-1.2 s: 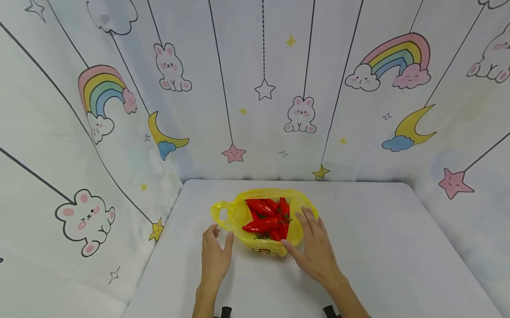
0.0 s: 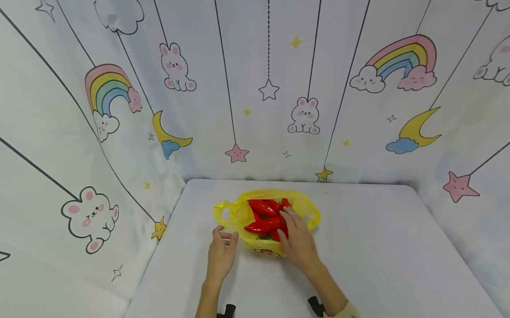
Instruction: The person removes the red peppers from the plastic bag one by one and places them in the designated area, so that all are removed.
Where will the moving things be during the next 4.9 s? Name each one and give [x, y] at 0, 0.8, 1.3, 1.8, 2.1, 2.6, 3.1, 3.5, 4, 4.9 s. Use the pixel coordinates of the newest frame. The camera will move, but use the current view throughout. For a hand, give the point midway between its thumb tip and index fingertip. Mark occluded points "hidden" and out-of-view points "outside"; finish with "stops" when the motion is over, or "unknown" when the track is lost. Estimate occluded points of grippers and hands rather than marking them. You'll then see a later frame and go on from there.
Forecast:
red chili pepper: [264, 226] [263, 225] [263, 226] [263, 225] [264, 224] [265, 218] [266, 213] [267, 210] [270, 205] [287, 200]
right hand: [281, 223] [273, 226] [271, 226] [271, 226] [273, 225] [274, 222] [273, 218] [274, 215] [276, 211] [292, 208]

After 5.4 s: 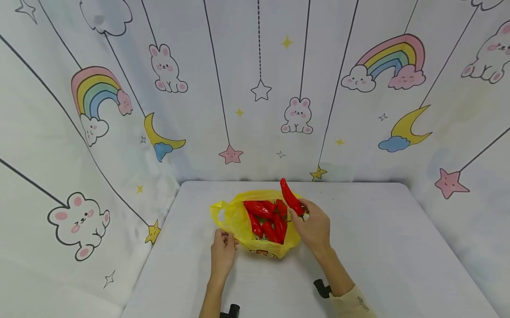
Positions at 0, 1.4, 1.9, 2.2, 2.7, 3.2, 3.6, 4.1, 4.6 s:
red chili pepper: [291, 199] [330, 193] [334, 196] [336, 197] [338, 200] [338, 202] [338, 204] stops
right hand: [296, 207] [332, 200] [339, 202] [342, 205] [344, 208] [345, 212] stops

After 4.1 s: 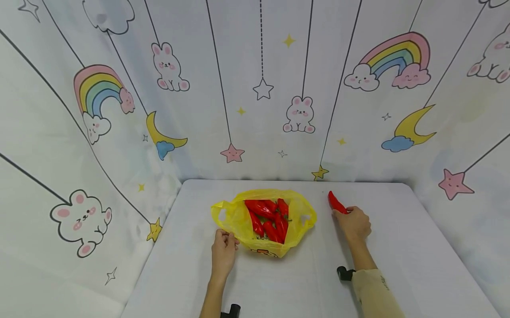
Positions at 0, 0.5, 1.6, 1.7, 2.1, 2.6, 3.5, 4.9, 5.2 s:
right hand: [345, 213] [346, 213] [332, 188] [330, 188] [315, 193] [290, 206] [281, 215] [288, 214] [288, 213]

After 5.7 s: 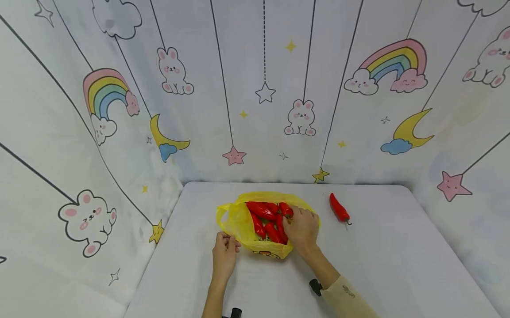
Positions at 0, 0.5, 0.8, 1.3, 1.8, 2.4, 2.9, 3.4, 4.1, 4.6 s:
red chili pepper: [286, 209] [284, 209] [284, 209] [283, 207] [287, 207] [301, 201] [314, 199] [323, 201] [338, 203] [345, 205]
right hand: [289, 213] [287, 213] [287, 214] [288, 215] [292, 214] [307, 210] [322, 209] [332, 210] [348, 211] [356, 213]

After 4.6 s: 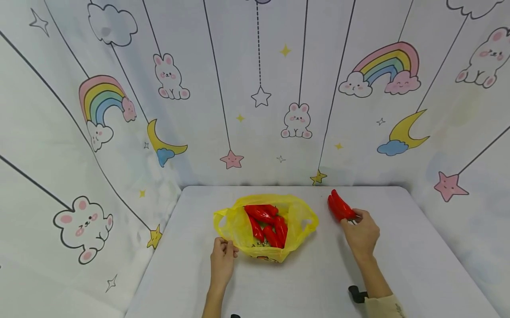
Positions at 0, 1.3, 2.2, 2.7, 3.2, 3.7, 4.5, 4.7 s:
right hand: [353, 215] [357, 218] [355, 219] [358, 219] [359, 213] [354, 201] [329, 193] [321, 193]

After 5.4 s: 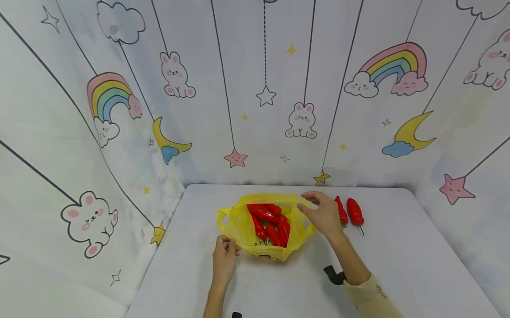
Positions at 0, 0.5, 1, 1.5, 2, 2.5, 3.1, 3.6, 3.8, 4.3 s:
right hand: [302, 201] [289, 211] [280, 216] [272, 217] [268, 217] [267, 218] [267, 218] [267, 217] [268, 217] [272, 218]

